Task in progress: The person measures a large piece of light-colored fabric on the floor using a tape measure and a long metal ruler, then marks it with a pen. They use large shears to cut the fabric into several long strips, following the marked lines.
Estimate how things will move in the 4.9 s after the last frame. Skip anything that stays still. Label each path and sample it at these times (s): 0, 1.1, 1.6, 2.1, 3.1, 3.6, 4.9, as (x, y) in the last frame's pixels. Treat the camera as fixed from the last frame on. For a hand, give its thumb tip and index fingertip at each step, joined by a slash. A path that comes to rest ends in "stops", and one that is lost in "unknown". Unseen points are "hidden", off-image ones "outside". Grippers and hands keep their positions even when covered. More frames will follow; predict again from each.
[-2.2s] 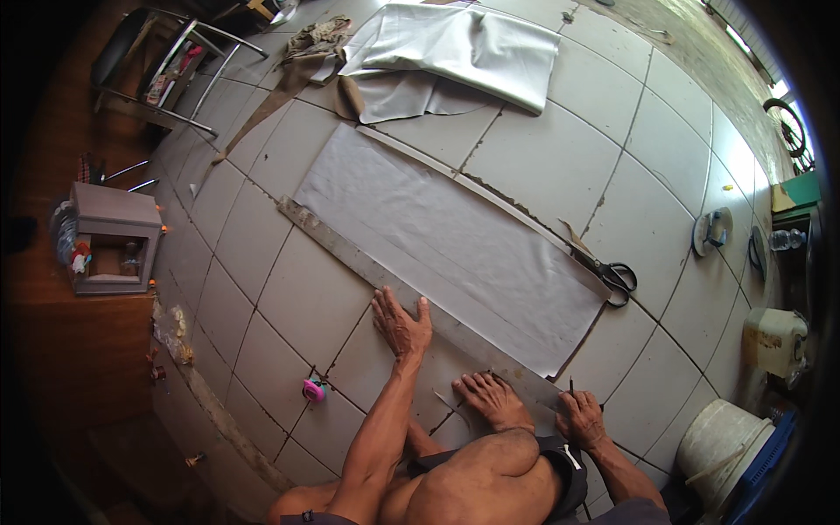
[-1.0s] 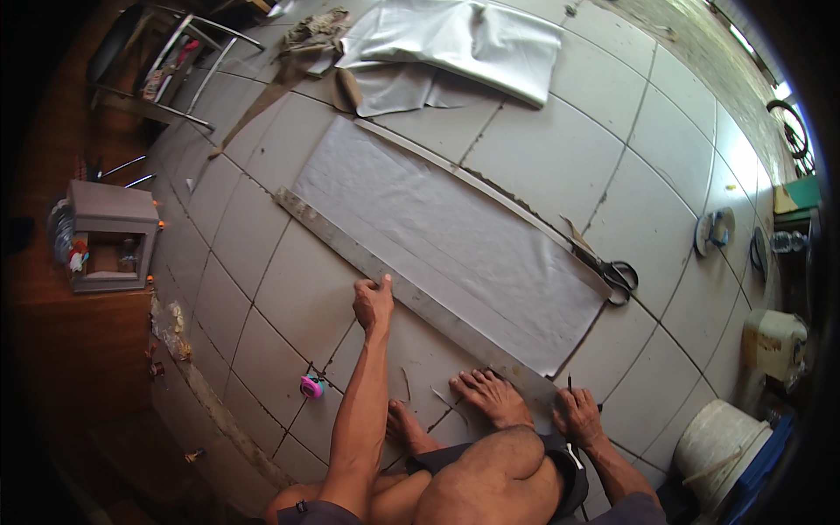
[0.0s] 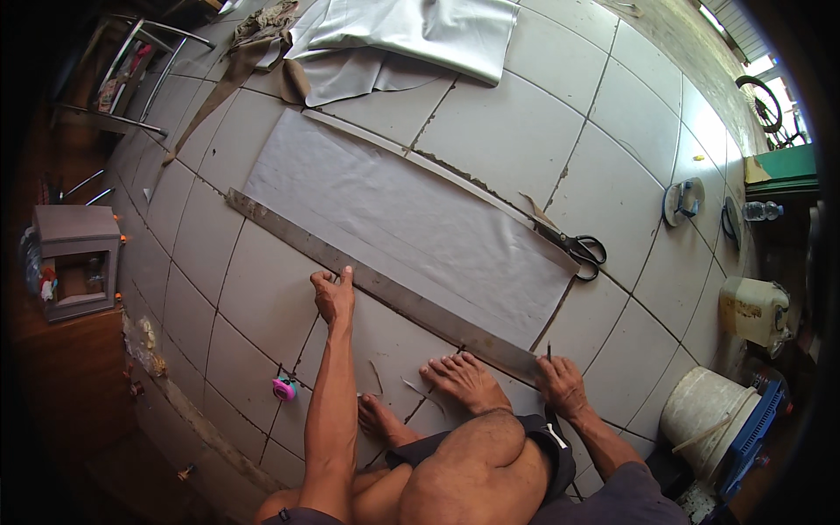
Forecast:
long metal ruler: (373, 282) (362, 277) (365, 277) (355, 270) (351, 269) (341, 259) (325, 245)
black pen: (549, 354) (536, 361) (533, 362) (535, 361) (539, 353) (328, 237) (256, 193)
left hand: (347, 267)/(325, 276) (354, 257)/(326, 275) (355, 254)/(327, 274) (356, 259)/(324, 252) (371, 280)/(317, 246) (376, 280)/(319, 243) (382, 282)/(326, 244)
right hand: (542, 379)/(541, 360) (537, 380)/(534, 366) (537, 381)/(534, 367) (539, 380)/(534, 368) (535, 375)/(532, 357) (331, 236)/(331, 229) (263, 193)/(265, 192)

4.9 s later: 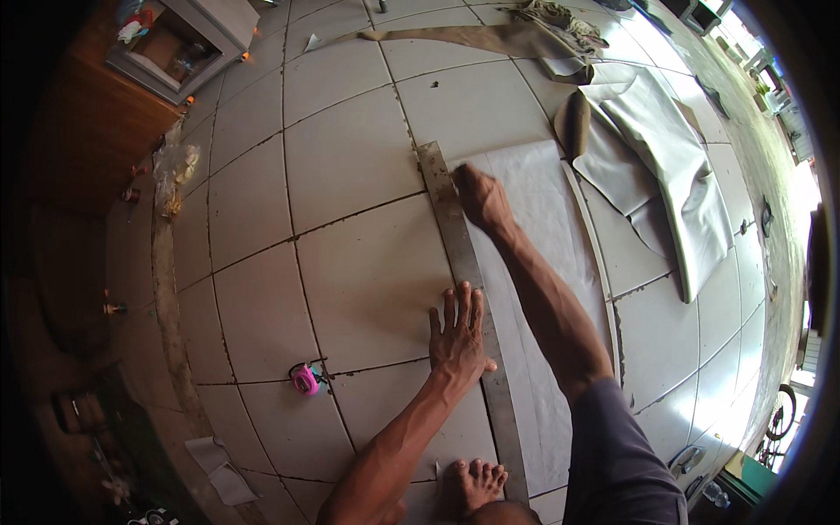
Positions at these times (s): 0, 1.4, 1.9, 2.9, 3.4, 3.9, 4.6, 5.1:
long metal ruler: (471, 289) (498, 351) (496, 352) (488, 342) (526, 384) (642, 367) (707, 389) (697, 402)
black pen: (454, 175) (511, 375) (532, 485) (526, 463) (533, 483) hidden hidden (647, 464)
long light gray fabric panel: (549, 269) (549, 269) (549, 269) (549, 269) (549, 269) (542, 309) (517, 261) (523, 273)
left hand: (489, 366)/(475, 292) (477, 352)/(464, 276) (474, 350)/(461, 275) (471, 345)/(459, 270) (473, 342)/(457, 273) (512, 373)/(515, 337) (498, 363)/(501, 327) (515, 462)/(525, 443)
right hand: (461, 183)/(464, 183) (500, 383)/(509, 385) (521, 484)/(525, 481) (516, 469)/(519, 467) (512, 489)/(526, 481) (582, 478)/(586, 476) (612, 465)/(629, 459) (600, 460)/(614, 447)

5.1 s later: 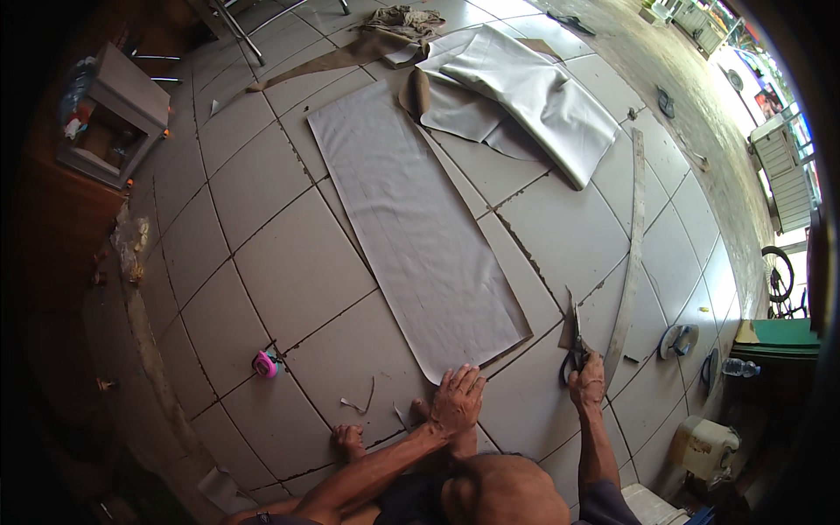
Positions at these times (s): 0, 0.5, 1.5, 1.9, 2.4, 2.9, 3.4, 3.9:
large black shears: (577, 346) (515, 413) (496, 406) (497, 407) (492, 404) (486, 395) (483, 390) (478, 383)
left hand: (481, 397)/(481, 375) (475, 388)/(475, 385) (463, 375)/(471, 378) (463, 375)/(470, 378) (463, 376)/(469, 380) (462, 379)/(467, 384) (462, 381)/(466, 386) (462, 386)/(470, 391)
right hand: (578, 374)/(586, 357) (512, 428)/(517, 420) (491, 421)/(501, 421) (490, 420)/(501, 422) (484, 416)/(497, 419) (479, 410)/(491, 407) (476, 403)/(488, 405) (473, 394)/(486, 399)

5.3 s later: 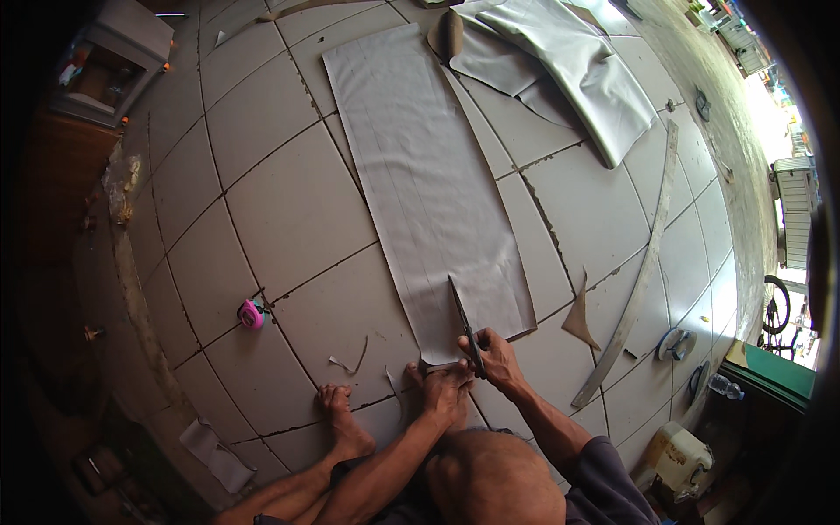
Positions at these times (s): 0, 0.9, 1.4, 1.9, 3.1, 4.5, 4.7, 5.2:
large black shears: (469, 332) (459, 306) (457, 295) (451, 281) (435, 259) (422, 241) (418, 229) (418, 227)
left hand: (463, 361)/(468, 364) (465, 366)/(465, 367) (463, 366)/(464, 366) (464, 368)/(466, 367) (453, 368)/(442, 366) (468, 376)/(466, 342) stops
right hand: (458, 338)/(472, 348) (451, 311)/(467, 326) (446, 298)/(462, 314) (440, 281)/(454, 298) (425, 262)/(442, 283) (411, 238)/(431, 271) (409, 231)/(429, 266) (407, 220)/(428, 256)

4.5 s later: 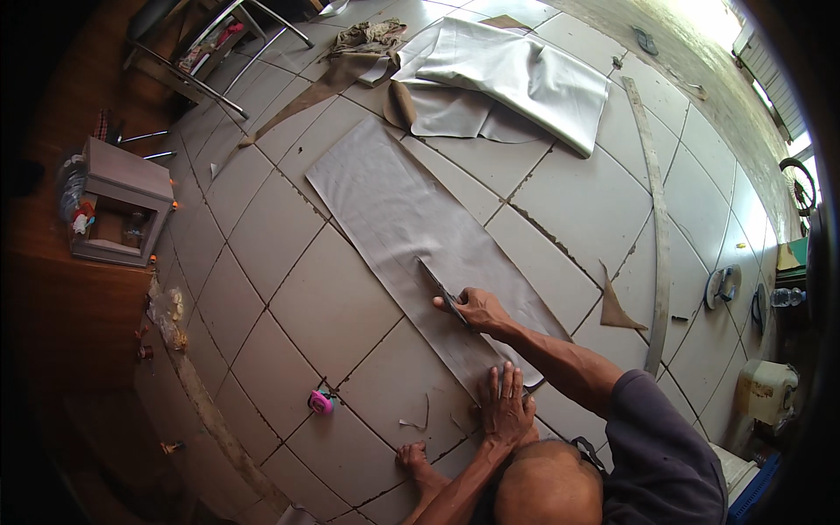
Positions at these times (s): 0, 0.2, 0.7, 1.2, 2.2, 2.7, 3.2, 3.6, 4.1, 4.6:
large black shears: (446, 297) (439, 288) (438, 286) (432, 278) (424, 269) (415, 258) (409, 254) (401, 249) (390, 240) (385, 235)
left hand: (531, 400)/(519, 370) (531, 401)/(519, 371) (532, 401)/(521, 371) (535, 401)/(524, 372) (540, 402)/(529, 374) (541, 403)/(531, 375) (541, 403)/(532, 375) stops
right hand: (435, 298)/(464, 319) (431, 292)/(461, 316) (426, 284)/(457, 308) (419, 277)/(449, 298) (408, 267)/(439, 284) (400, 259)/(432, 274) (392, 255)/(425, 269) (386, 249)/(420, 264) (377, 242)/(411, 255) (370, 236)/(404, 248)

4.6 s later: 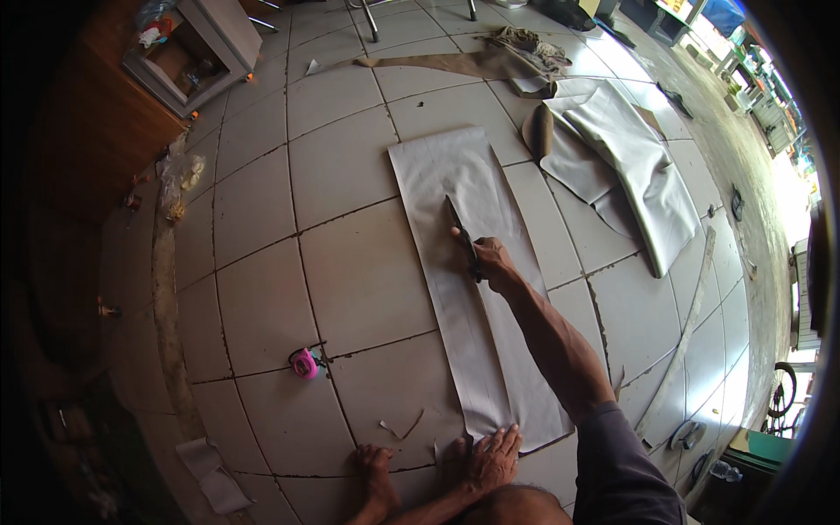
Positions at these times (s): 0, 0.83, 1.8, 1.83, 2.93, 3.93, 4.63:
large black shears: (466, 239) (457, 219) (446, 206) (446, 203) (437, 186) (428, 173) (425, 164)
left hand: (513, 461)/(518, 435) (513, 461)/(521, 437) (513, 466)/(522, 442) (514, 466)/(523, 442) (513, 462)/(520, 441) (528, 476)/(528, 449) (525, 472)/(527, 450)
right hand: (454, 231)/(475, 261) (448, 214)/(468, 244) (440, 204)/(459, 226) (441, 205)/(458, 225) (429, 181)/(451, 207) (418, 165)/(439, 192) (413, 159)/(432, 184)

